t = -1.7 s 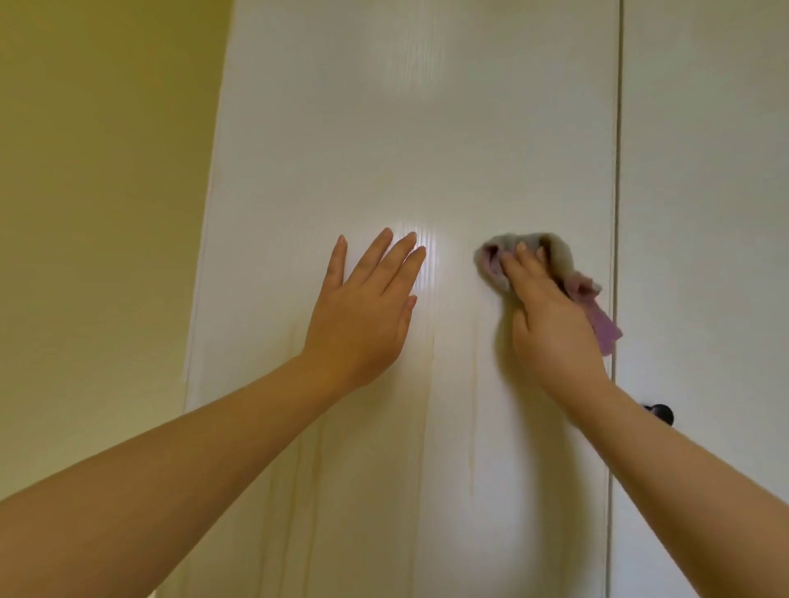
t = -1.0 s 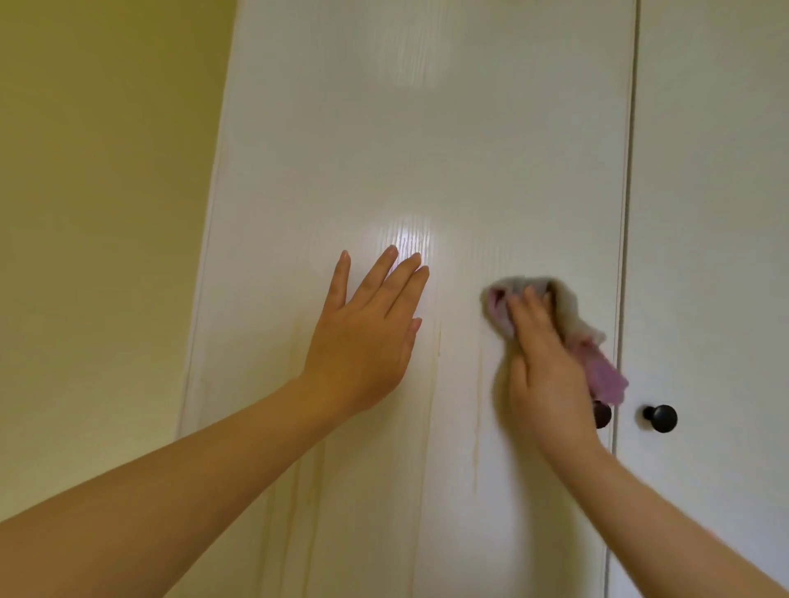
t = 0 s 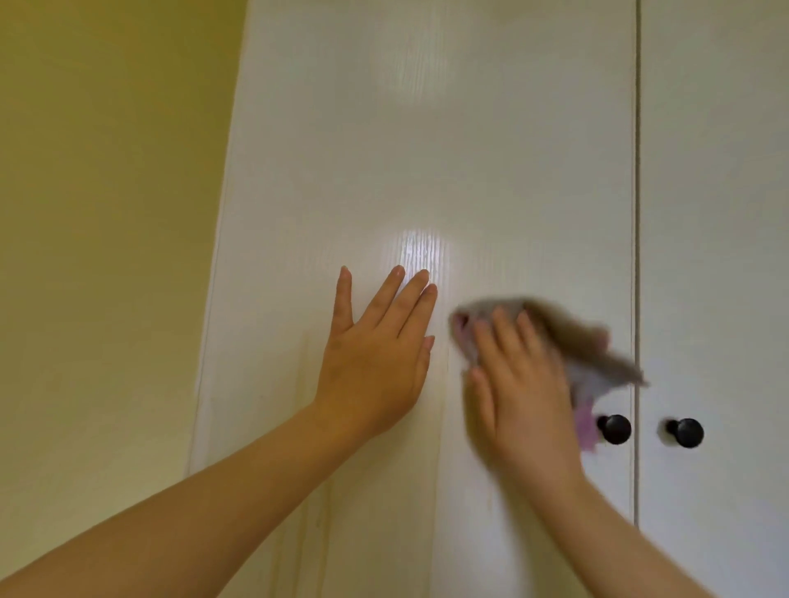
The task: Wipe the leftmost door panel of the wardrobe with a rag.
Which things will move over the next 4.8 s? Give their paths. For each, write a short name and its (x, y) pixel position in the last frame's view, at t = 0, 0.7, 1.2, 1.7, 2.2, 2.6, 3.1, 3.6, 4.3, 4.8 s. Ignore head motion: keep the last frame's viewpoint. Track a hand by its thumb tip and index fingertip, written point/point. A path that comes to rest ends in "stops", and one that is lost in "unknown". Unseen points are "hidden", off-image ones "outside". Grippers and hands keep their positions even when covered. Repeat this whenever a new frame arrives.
grey and pink rag: (549, 345) (557, 304) (534, 399) (547, 343) (553, 409) (556, 471) (546, 469) (535, 482) (523, 315) (514, 281)
left hand: (427, 318)/(416, 285) (415, 319)/(405, 275) (415, 360)/(415, 305) (413, 391)/(399, 330) (419, 395)/(407, 335) (421, 415)/(412, 354) (419, 423)/(400, 360) (420, 440)/(398, 371) (397, 411)/(387, 353) (375, 359)/(370, 306)
right hand: (476, 355)/(475, 319) (500, 314)/(491, 275) (485, 420)/(466, 377) (494, 366)/(483, 319) (495, 433)/(486, 375) (500, 498)/(484, 436) (498, 489)/(470, 434) (485, 508)/(465, 440) (480, 326)/(455, 278) (469, 307)/(436, 257)

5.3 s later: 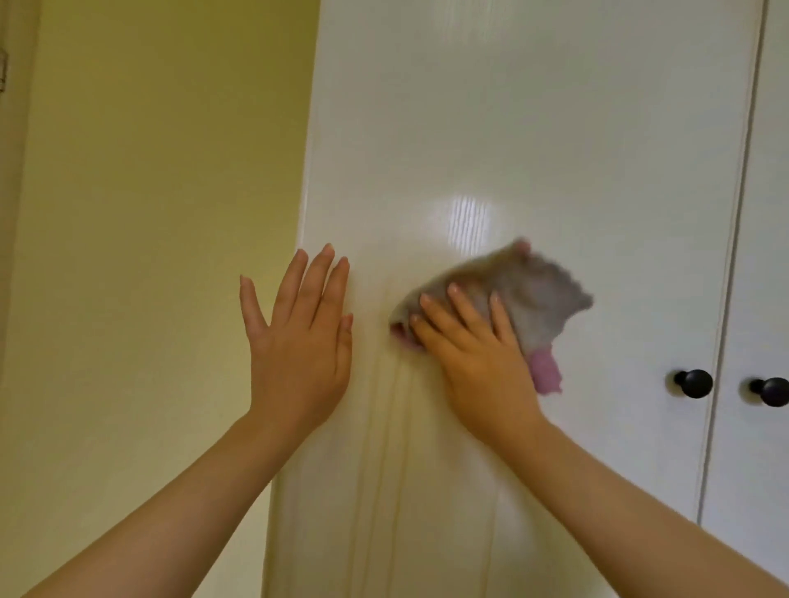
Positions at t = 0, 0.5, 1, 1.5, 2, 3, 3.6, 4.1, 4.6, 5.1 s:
grey and pink rag: (502, 302) (460, 287) (488, 232) (405, 282) (461, 281) (382, 284) (359, 282) (352, 321) (377, 345) (470, 322)
left hand: (340, 307)/(333, 257) (297, 321)/(293, 272) (317, 336)/(298, 282) (312, 333)/(289, 279) (291, 336)/(286, 279) (271, 371)/(301, 299) (219, 391)/(255, 334) (229, 392)/(263, 338) (266, 383)/(272, 322) (332, 382)/(329, 325)
right hand: (449, 347)/(418, 312) (440, 321)/(403, 292) (424, 265)/(397, 229) (389, 326)/(350, 318) (442, 323)/(398, 312) (352, 329)/(315, 321) (320, 330)/(286, 319) (325, 386)/(294, 386) (345, 369)/(315, 368) (425, 348)/(397, 322)

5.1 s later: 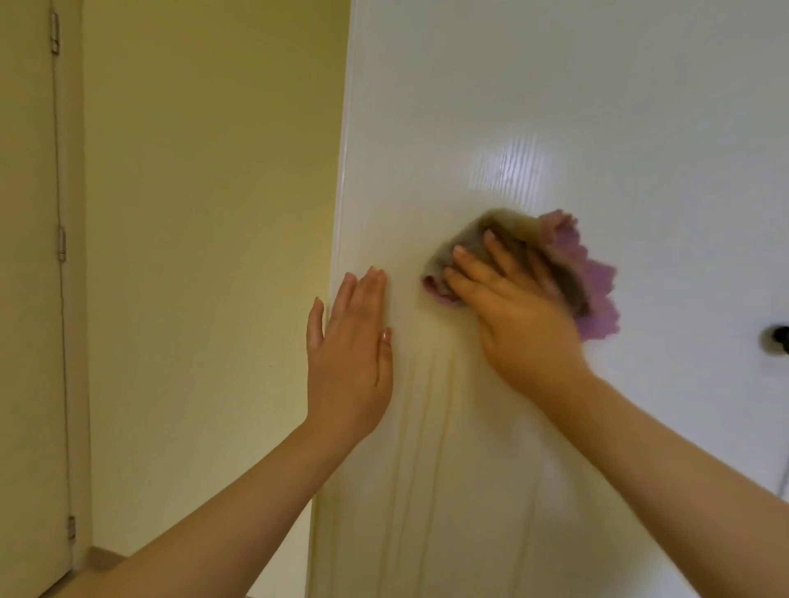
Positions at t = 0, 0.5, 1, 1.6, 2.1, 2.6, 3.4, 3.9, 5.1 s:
grey and pink rag: (528, 265) (459, 280) (464, 304) (736, 396) outside (749, 508) (720, 596) (737, 572) outside
left hand: (378, 326)/(375, 268) (356, 317)/(342, 255) (378, 333)/(381, 270) (515, 360)/(518, 298) (615, 407)/(625, 344) (606, 455)/(622, 396) (614, 545)/(643, 486) (602, 540)/(608, 476) outside/(600, 553)
right hand: (476, 293)/(446, 267) (425, 317)/(387, 291) (419, 336)/(387, 297) (687, 425)/(653, 362) (740, 419)/(727, 351) (703, 522)/(702, 453) outside/(664, 539) (699, 582)/(696, 519) outside

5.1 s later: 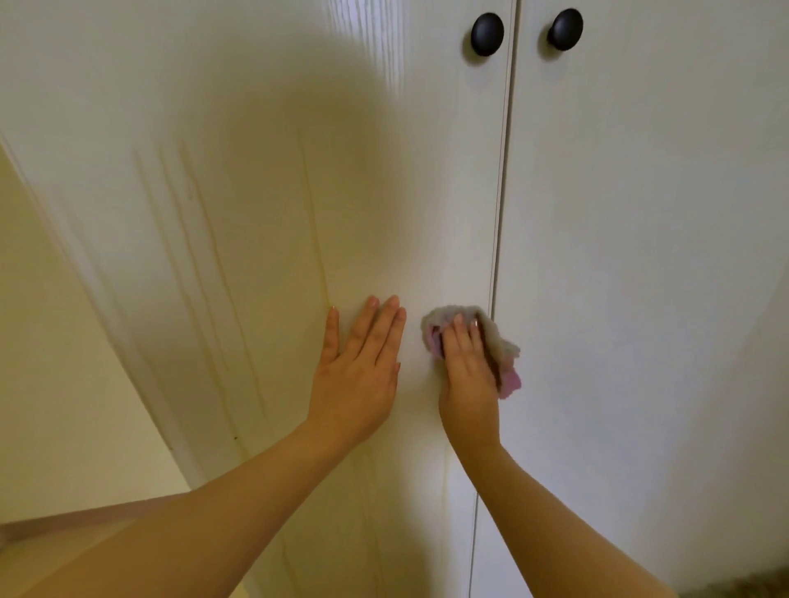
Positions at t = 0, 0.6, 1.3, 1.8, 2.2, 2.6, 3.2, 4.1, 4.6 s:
grey and pink rag: (476, 342) (467, 413) (461, 404) (424, 256) (382, 170) (365, 181) (351, 205) (372, 68) (326, 51)
left hand: (392, 355)/(393, 303) (401, 353)/(397, 304) (396, 359)/(399, 312) (321, 292)/(310, 240) (253, 200)/(218, 132) (230, 202)/(195, 135) (234, 225)/(204, 167) (212, 229)/(169, 166) (142, 202)/(98, 143)
right hand: (453, 369)/(452, 323) (446, 430)/(450, 396) (441, 421)/(450, 380) (374, 266)/(372, 218) (336, 190)/(303, 147) (317, 201)/(285, 172) (317, 219)/(278, 198) (318, 112)/(311, 68) (257, 121)/(234, 85)

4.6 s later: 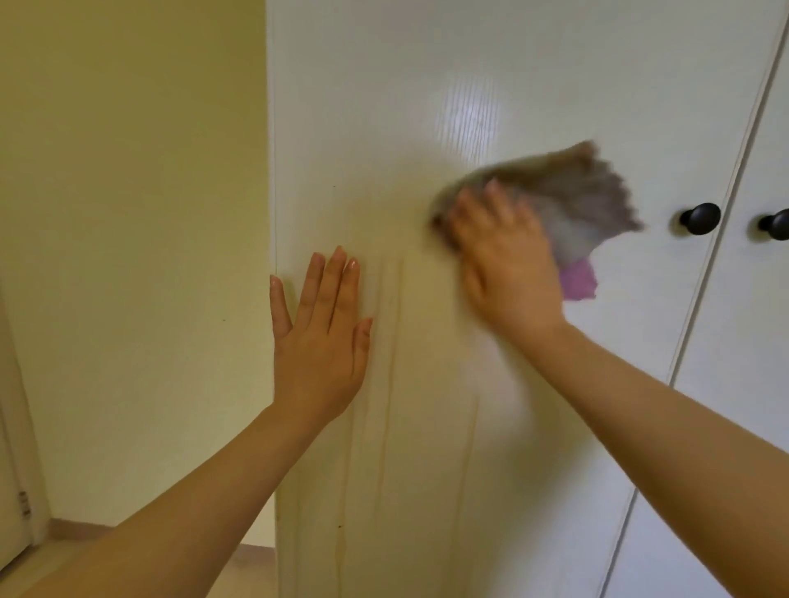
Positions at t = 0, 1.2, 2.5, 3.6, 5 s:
grey and pink rag: (542, 210) (451, 269) (341, 232) (354, 296) (370, 350)
left hand: (361, 304)/(342, 253) (322, 307)/(280, 254) (217, 347)/(222, 275) (179, 371)/(170, 296) (344, 321)/(362, 340)
right hand: (465, 251)/(447, 219) (413, 312)/(391, 300) (290, 284)/(294, 243) (312, 343)/(304, 314) (400, 316)/(386, 275)

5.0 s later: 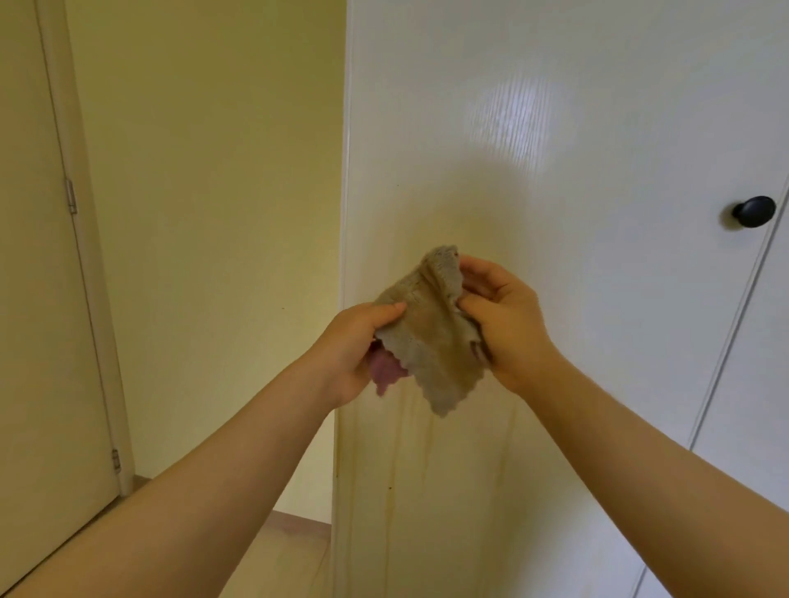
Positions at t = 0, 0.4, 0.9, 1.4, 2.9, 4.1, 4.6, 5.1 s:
grey and pink rag: (428, 327) (348, 268) (390, 289) (397, 343) (344, 328) (355, 392) (347, 459) (348, 393)
left hand: (406, 301)/(419, 319) (359, 268)/(362, 236) (430, 296)/(436, 277) (428, 354)/(442, 339) (358, 332)/(370, 315) (349, 392)/(359, 385) (330, 462)/(351, 448) (333, 405)/(349, 389)
right hand: (455, 298)/(445, 261) (488, 308)/(483, 264) (519, 308)/(504, 299) (520, 318)/(505, 309) (484, 383)/(474, 366) (439, 393)/(432, 386) (429, 419)/(420, 413) (429, 423)/(421, 416)

